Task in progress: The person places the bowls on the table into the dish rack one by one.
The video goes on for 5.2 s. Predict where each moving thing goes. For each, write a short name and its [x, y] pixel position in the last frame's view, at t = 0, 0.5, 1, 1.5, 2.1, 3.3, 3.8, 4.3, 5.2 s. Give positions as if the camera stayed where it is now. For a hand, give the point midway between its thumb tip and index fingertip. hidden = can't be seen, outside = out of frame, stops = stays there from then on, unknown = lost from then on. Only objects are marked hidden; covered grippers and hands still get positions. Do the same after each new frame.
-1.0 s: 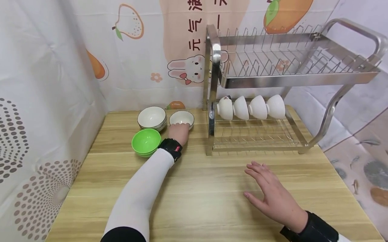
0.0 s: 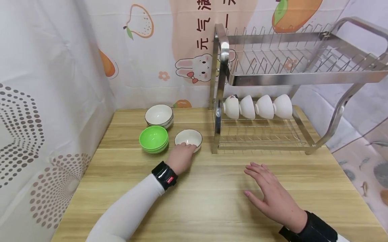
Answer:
white ceramic bowl with dark rim: [189, 139] [208, 164] [228, 185] [231, 186] [248, 148] [218, 102] stops
left hand: [196, 152] [209, 182] [225, 205] [227, 206] [230, 186] [220, 188] [220, 189] [220, 193] [220, 195]
right hand: [248, 182] [244, 186] [243, 207] [248, 207] [260, 160] [229, 105] stops

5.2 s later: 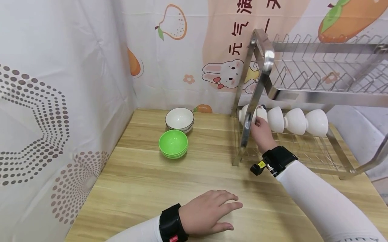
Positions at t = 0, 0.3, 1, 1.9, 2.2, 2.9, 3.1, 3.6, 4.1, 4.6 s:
white ceramic bowl with dark rim: [245, 116] [250, 116] [255, 117] stops
green plastic bowl: [173, 143] [173, 143] [173, 143] [173, 143] [173, 143] [174, 141] [175, 141] [174, 142] [204, 151] [247, 197]
left hand: [242, 218] [244, 218] [229, 193] unknown
right hand: [257, 117] [262, 123] [289, 169] [284, 200] [282, 203] [282, 206] [281, 206] [283, 205] [285, 206] [274, 225]

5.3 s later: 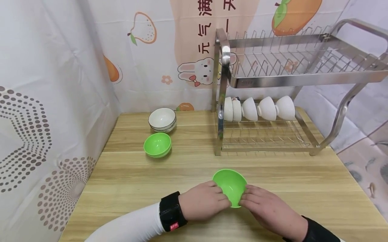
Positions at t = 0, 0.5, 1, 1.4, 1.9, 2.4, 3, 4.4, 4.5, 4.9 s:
green plastic bowl: [230, 186] [251, 169] [292, 129] [295, 127] stops
left hand: [230, 209] [252, 190] [264, 191] [271, 200] [272, 202] [267, 199] [233, 175] [167, 151] [166, 155] [166, 155]
right hand: [246, 208] [264, 185] [305, 142] [307, 136] [308, 136] [313, 132] [281, 146] [253, 190] stops

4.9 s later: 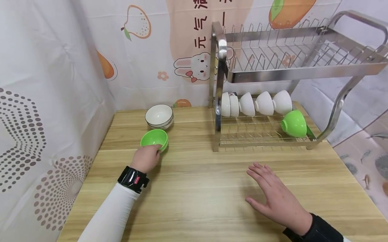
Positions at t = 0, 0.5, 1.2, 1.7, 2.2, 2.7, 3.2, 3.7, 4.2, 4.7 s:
green plastic bowl: [154, 139] [151, 135] [200, 158] [224, 185] [227, 188] [228, 184] [249, 154] [277, 124] stops
left hand: [163, 152] [160, 151] [202, 179] [223, 207] [227, 211] [230, 202] [245, 201] [257, 209] unknown
right hand: [251, 185] [250, 186] [247, 189] [238, 206] [242, 211] [242, 205] [264, 166] [288, 132] [286, 129] [286, 133]

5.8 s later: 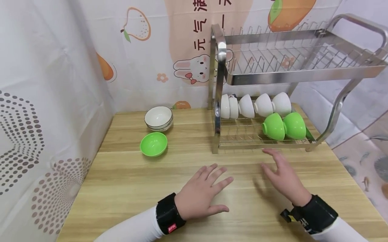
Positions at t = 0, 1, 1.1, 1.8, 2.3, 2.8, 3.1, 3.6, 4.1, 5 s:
green plastic bowl: [153, 145] [153, 145] [153, 145] [153, 143] [157, 145] [195, 162] [222, 185] [229, 189] [236, 177] [255, 129]
left hand: [235, 196] [195, 169] [189, 163] [165, 153] [167, 157] [200, 181] [222, 206] [227, 211] [235, 204] [248, 212]
right hand: [267, 157] [245, 181] [245, 182] [244, 179] [244, 179] [239, 186] [235, 205] [240, 214] [245, 195] [266, 135]

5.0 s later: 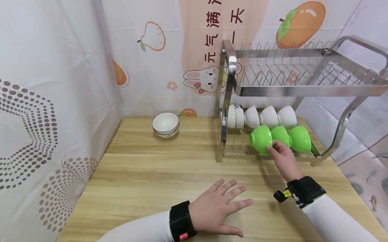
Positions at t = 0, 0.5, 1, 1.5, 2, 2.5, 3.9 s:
right hand: [272, 145] [271, 144] [271, 143] [270, 144] [272, 143] [265, 173] [262, 203]

